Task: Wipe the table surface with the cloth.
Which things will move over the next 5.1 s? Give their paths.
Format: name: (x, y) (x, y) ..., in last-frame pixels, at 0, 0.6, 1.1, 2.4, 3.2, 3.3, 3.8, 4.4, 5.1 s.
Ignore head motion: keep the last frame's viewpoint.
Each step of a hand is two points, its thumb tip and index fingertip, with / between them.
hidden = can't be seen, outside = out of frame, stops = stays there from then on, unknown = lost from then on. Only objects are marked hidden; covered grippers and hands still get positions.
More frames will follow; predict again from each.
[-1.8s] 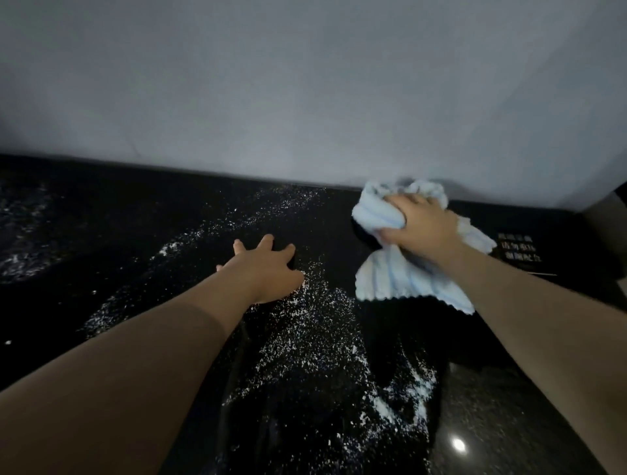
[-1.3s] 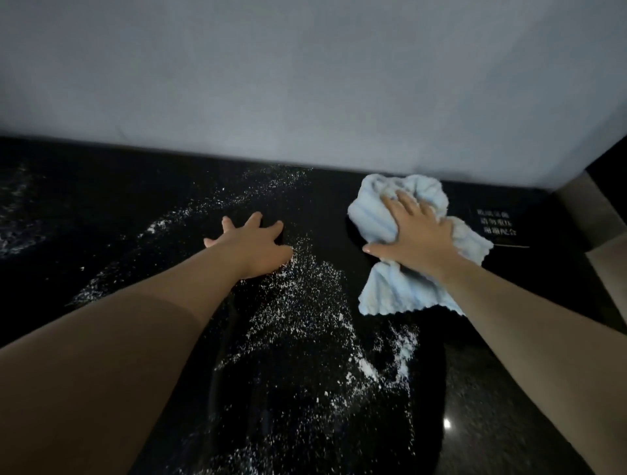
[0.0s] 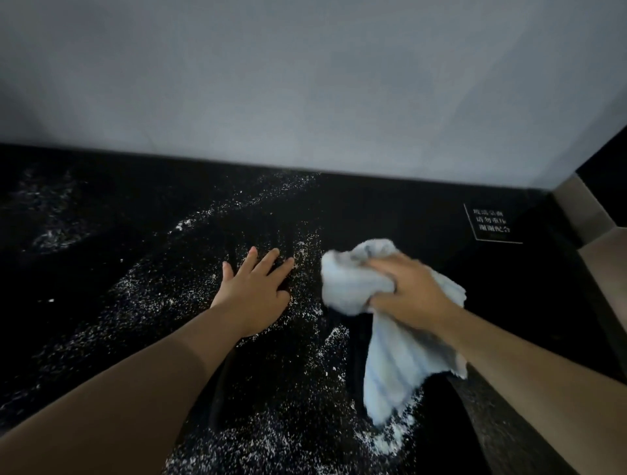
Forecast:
light blue striped cloth: (390, 315) (396, 244) (419, 274) outside outside outside outside (525, 449) (454, 360)
left hand: (283, 284)/(292, 250) (282, 279)/(293, 247) (291, 281)/(294, 249) (289, 457)/(295, 396) outside outside outside (312, 459)/(283, 393) (300, 422)/(265, 367)
right hand: (370, 296)/(349, 262) (373, 217)/(380, 195) (392, 255)/(389, 224) outside/(388, 457) outside outside outside (525, 424)/(558, 387) (424, 346)/(414, 296)

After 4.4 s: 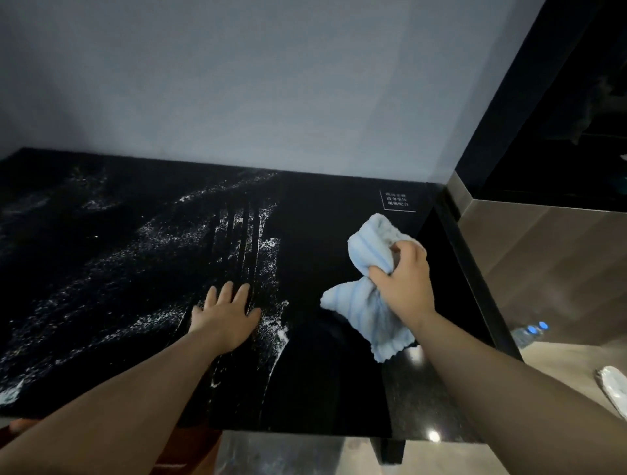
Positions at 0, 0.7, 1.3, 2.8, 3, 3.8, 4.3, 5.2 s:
light blue striped cloth: (374, 286) (356, 267) (331, 389) outside outside (325, 362) (319, 220) (294, 183)
left hand: (259, 305)/(245, 278) (255, 296)/(235, 271) (223, 377)/(220, 345) outside outside/(296, 473) (219, 352)/(217, 329) (242, 231)/(233, 212) (233, 213)/(212, 194)
right hand: (371, 269)/(390, 252) (336, 258)/(332, 232) (296, 376)/(294, 342) outside outside (331, 339)/(360, 313) (320, 201)/(334, 185) (269, 177)/(271, 162)

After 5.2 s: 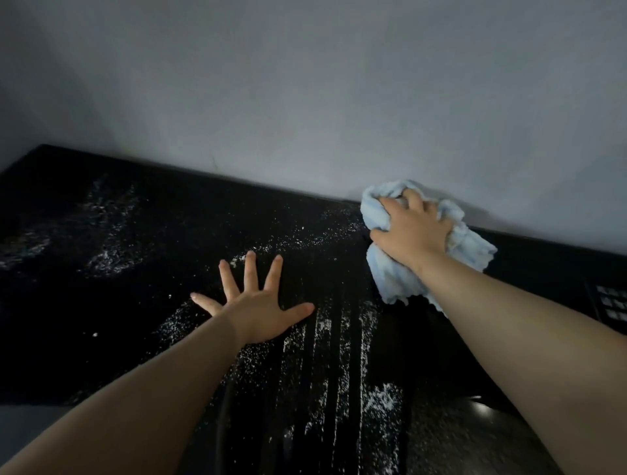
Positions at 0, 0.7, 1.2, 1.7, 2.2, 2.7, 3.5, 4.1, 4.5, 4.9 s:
light blue striped cloth: (416, 243) (387, 257) (373, 257) (406, 249) (434, 260) (464, 299) (389, 420) (378, 365) (366, 331) (390, 315)
left hand: (314, 305)/(280, 255) (313, 309)/(280, 258) (312, 306)/(280, 257) (313, 306)/(281, 257) (313, 305)/(281, 255) (315, 306)/(282, 256) (276, 346)/(270, 303) (270, 353)/(271, 304) stops
right hand: (374, 229)/(379, 198) (357, 242)/(337, 224) (342, 243)/(326, 234) (375, 244)/(365, 206) (405, 244)/(402, 209) (445, 269)/(453, 236) (371, 387)/(364, 350) (344, 345)/(331, 295) (333, 323)/(322, 278) (361, 295)/(361, 257)

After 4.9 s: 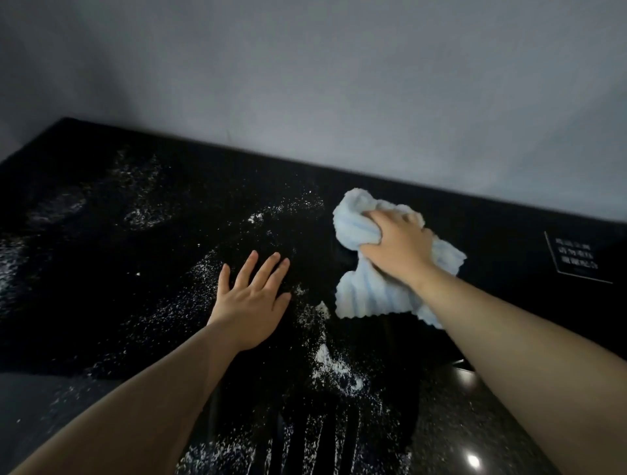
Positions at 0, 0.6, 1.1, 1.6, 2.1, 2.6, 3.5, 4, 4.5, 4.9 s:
light blue striped cloth: (387, 260) (352, 290) (349, 272) (373, 252) (379, 270) (399, 303) (440, 283) (425, 234) (420, 319) (444, 384)
left hand: (287, 287)/(284, 251) (291, 287)/(287, 250) (290, 288)/(286, 252) (290, 290)/(287, 252) (290, 288)/(286, 251) (290, 300)/(283, 261) (299, 318)/(289, 272) (305, 294)/(283, 252) (291, 314)/(279, 273) (290, 366)/(285, 314)
right hand: (363, 243)/(362, 214) (329, 273)/(327, 254) (320, 260)/(311, 233) (345, 237)/(336, 205) (352, 252)/(343, 220) (374, 290)/(364, 254) (436, 253)/(454, 227) (405, 213)/(414, 187) (405, 291)/(402, 267) (434, 357)/(426, 316)

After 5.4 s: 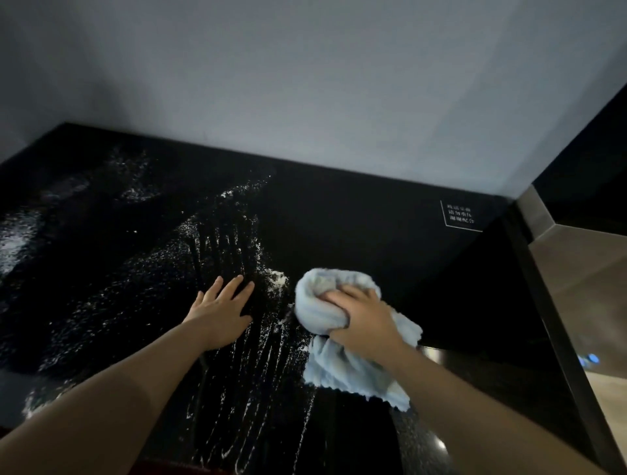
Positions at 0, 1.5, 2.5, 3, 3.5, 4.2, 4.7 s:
light blue striped cloth: (353, 335) (309, 320) (295, 453) outside outside (254, 373) outside
left hand: (250, 313)/(251, 276) (214, 342)/(224, 308) (223, 429)/(238, 384) outside/(239, 437) outside/(244, 455) (162, 376)/(175, 334) (169, 440)/(185, 391)
right hand: (330, 326)/(318, 294) (291, 313)/(285, 274) (268, 454)/(247, 416) outside outside (223, 367)/(220, 326) outside/(204, 444)

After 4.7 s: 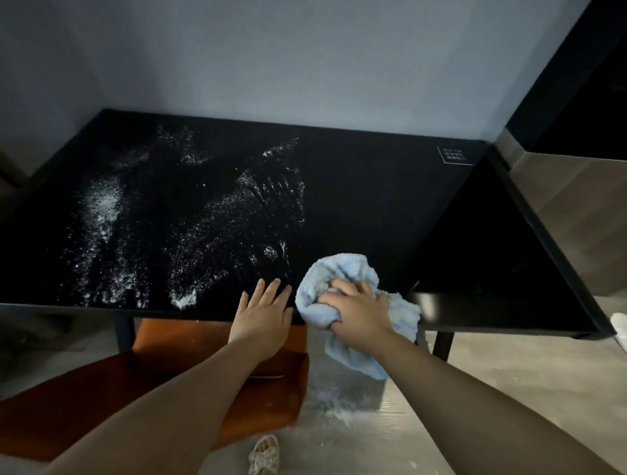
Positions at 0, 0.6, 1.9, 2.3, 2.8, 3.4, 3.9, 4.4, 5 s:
light blue striped cloth: (355, 313) (422, 403) (430, 229) (412, 235) (406, 309) (434, 381) (326, 327) (175, 269) outside
left hand: (289, 303)/(287, 278) (335, 327)/(328, 300) (356, 249)/(354, 218) (344, 244)/(344, 222) (343, 276)/(349, 256) (341, 344)/(343, 314) (261, 298)/(266, 262) (109, 238)/(118, 217) outside
right hand: (331, 317)/(313, 303) (417, 358)/(411, 345) (425, 211)/(441, 194) (388, 224)/(390, 204) (383, 311)/(370, 285) (412, 352)/(405, 319) (308, 305)/(299, 273) (163, 246)/(175, 207) outside

